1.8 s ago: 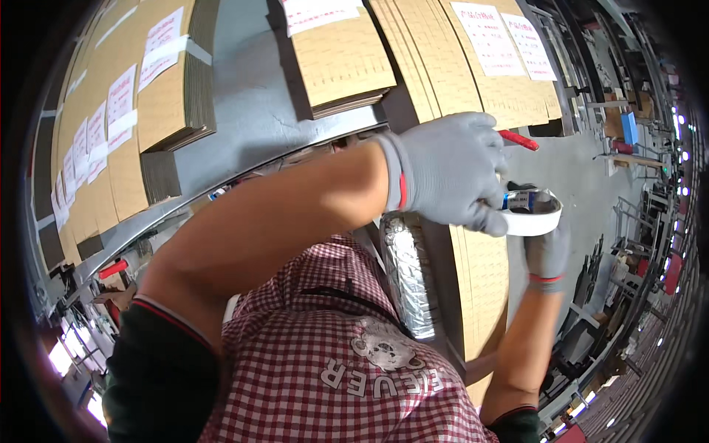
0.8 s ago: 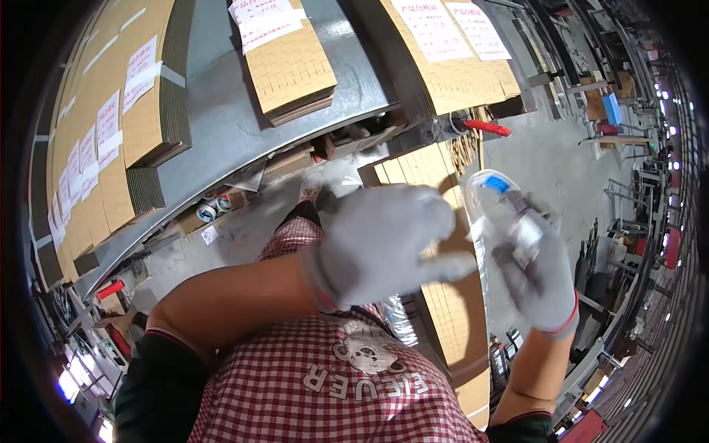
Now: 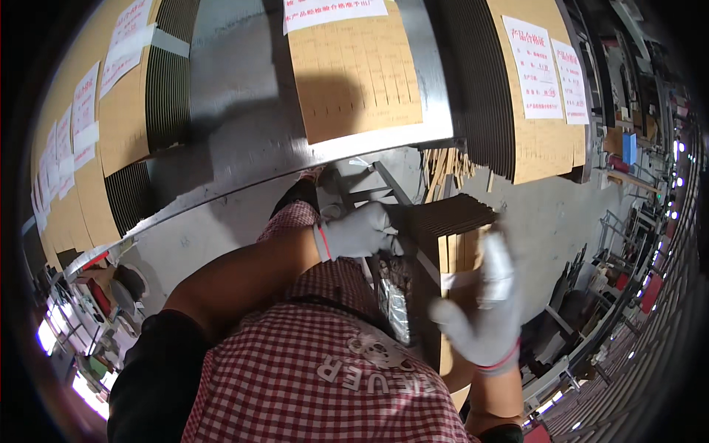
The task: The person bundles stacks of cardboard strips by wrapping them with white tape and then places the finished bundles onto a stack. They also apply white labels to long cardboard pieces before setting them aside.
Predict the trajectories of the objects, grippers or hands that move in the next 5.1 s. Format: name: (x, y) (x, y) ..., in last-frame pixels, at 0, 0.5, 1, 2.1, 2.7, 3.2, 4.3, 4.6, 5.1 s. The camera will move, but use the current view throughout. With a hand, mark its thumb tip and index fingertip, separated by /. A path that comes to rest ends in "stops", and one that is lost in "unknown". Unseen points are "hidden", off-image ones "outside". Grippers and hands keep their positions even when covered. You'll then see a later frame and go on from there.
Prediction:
white tape roll: (390, 235) (402, 310) (516, 268) (571, 103) stops
bundle of long cardboard strips: (454, 310) (444, 325) (453, 343) (457, 332) (409, 440) (332, 393) (319, 365) (305, 405) outside
left hand: (395, 248)/(409, 232) (366, 335)/(345, 292) (470, 287)/(489, 245) (455, 289)/(460, 229) (357, 417)/(396, 387) (287, 406)/(302, 381) (279, 355)/(293, 328) outside (260, 438)/(280, 422)
right hand: (448, 294)/(481, 233) (437, 273)/(497, 222) (512, 290)/(508, 275) (502, 393)/(521, 352) (422, 441)/(441, 422) (306, 354)/(323, 340) (307, 327)/(325, 313) (378, 421)/(403, 411) outside

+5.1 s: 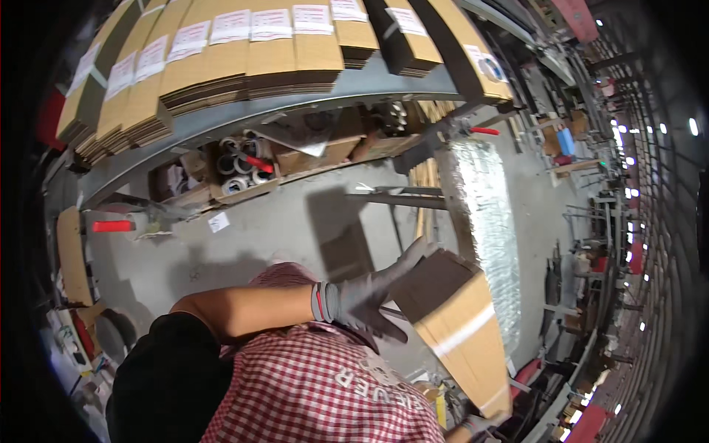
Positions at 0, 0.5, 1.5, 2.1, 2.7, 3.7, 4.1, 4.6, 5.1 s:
bundle of long cardboard strips: (460, 332) (489, 340) outside (153, 7) stops
bundle of long cardboard strips: (408, 31) (408, 31) (408, 31) (408, 31) outside (463, 32) (460, 78) (460, 90) (465, 86)
left hand: (400, 344)/(431, 262) (474, 371)/(501, 249) (115, 44)/(109, 15) unknown
right hand: (505, 386)/(527, 383) (469, 358)/(501, 354) (178, 67)/(187, 61) (132, 96)/(141, 99) (491, 186)/(495, 178) (496, 115)/(498, 98) (493, 107)/(492, 91) stops

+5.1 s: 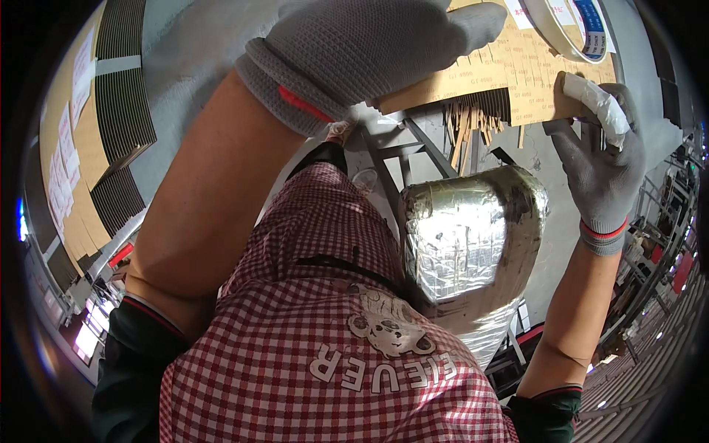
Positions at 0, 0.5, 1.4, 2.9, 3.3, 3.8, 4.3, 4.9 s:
white tape roll: (567, 22) (567, 22) (469, 41) (557, 278) (575, 164) (580, 184) (585, 210) (576, 176)
bundle of long cardboard strips: (482, 61) (482, 61) hidden outside outside (494, 28) (496, 34) (495, 121)
bundle of long cardboard strips: (415, 89) (425, 81) outside stops
left hand: (495, 21)/outside (509, 11)/outside outside (518, 274)/(489, 237) (406, 196)/(382, 201) (411, 178)/(401, 167) (570, 217)/(546, 179) (508, 321)/(525, 308)
right hand: (550, 126)/(567, 82) (553, 137)/(577, 85) (495, 89)/(483, 62) (548, 353)/(549, 334) (564, 187)/(558, 169) (475, 198)/(510, 121) (606, 197)/(597, 171) (579, 206)/(568, 184)

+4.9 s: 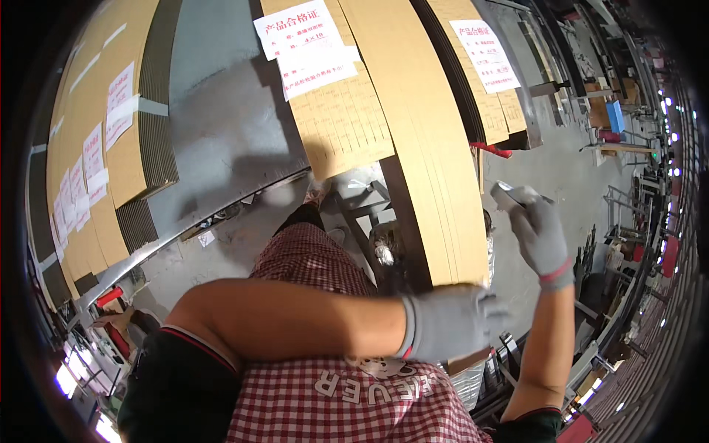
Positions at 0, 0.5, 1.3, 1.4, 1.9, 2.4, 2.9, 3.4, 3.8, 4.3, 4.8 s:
white tape roll: (512, 196) (511, 202) (509, 214) (504, 226) (480, 286) (368, 225) (494, 247) (520, 227) (482, 192) (354, 234) (503, 236)
bundle of long cardboard strips: (432, 166) (443, 185) (443, 185) (447, 221) (440, 235) (434, 207) (441, 259) (446, 286) (446, 289) (442, 281) (450, 299)
left hand: (471, 317)/(484, 304) (399, 224)/(401, 223) (455, 242)/(461, 212) (441, 240)/(492, 215) (380, 318)/(363, 309) (351, 238)/(347, 232) (463, 276)/(462, 226) (462, 328)/(462, 311) (375, 241)/(365, 237) (335, 253)/(326, 243) (477, 263)/(459, 236)
right hand: (515, 217)/(503, 202) (476, 204)/(464, 197) (516, 210)/(515, 210) (474, 210)/(484, 209) (494, 341)/(474, 334) (411, 251)/(441, 201) (509, 268)/(503, 252) (523, 260)/(511, 238) (477, 209)/(472, 196) (410, 252)/(437, 191) (541, 251)/(534, 212)

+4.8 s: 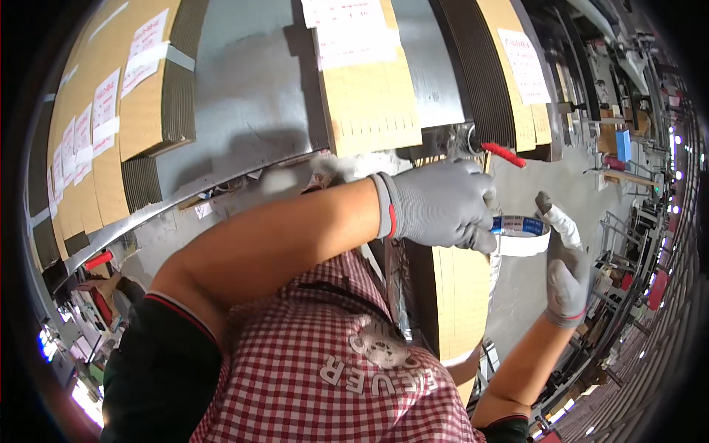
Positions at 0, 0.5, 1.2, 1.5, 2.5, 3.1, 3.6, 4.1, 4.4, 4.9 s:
white tape roll: (518, 235) (488, 196) (537, 107) stops
bundle of long cardboard strips: (454, 299) (454, 299) (440, 282) (421, 304) (403, 341) (405, 361) (408, 312) (440, 352) (470, 400) (464, 353)
bundle of long cardboard strips: (361, 69) (365, 66) (234, 26) stops
left hand: (492, 258)/(472, 231) (435, 91)/(448, 66) (466, 283)/(468, 258) (453, 256)/(442, 231) outside/(409, 441) (295, 402)/(313, 355) (342, 404)/(338, 370) (284, 420)/(327, 395) outside outside
right hand: (553, 252)/(548, 215) (475, 213)/(476, 213) (539, 161)/(556, 134) (455, 376)/(449, 358) (372, 396)/(393, 378) (320, 354)/(338, 334) (323, 345)/(341, 323) (407, 406)/(415, 384) (438, 429)/(443, 409) outside/(455, 428)

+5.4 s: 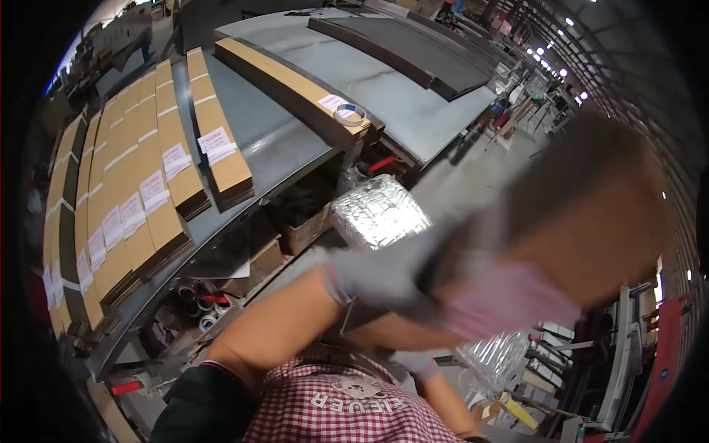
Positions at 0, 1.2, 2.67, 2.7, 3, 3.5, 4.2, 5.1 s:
bundle of long cardboard strips: (510, 277) (357, 357) (369, 373) (369, 373) (379, 370) (397, 347) (349, 340) (358, 292)
left hand: (434, 316)/(465, 237) (323, 372)/(339, 337) (338, 399)/(345, 390) (339, 400)/(347, 392) (344, 395)/(346, 393) (355, 335)/(366, 339) (338, 372)/(324, 272) (261, 350)/(254, 322)
right hand: (385, 346)/(391, 319) (369, 366)/(356, 334) (379, 382)/(367, 350) (380, 381)/(368, 350) (383, 376)/(370, 349) (409, 348)/(394, 325) (335, 370)/(358, 289) (366, 316)/(406, 262)

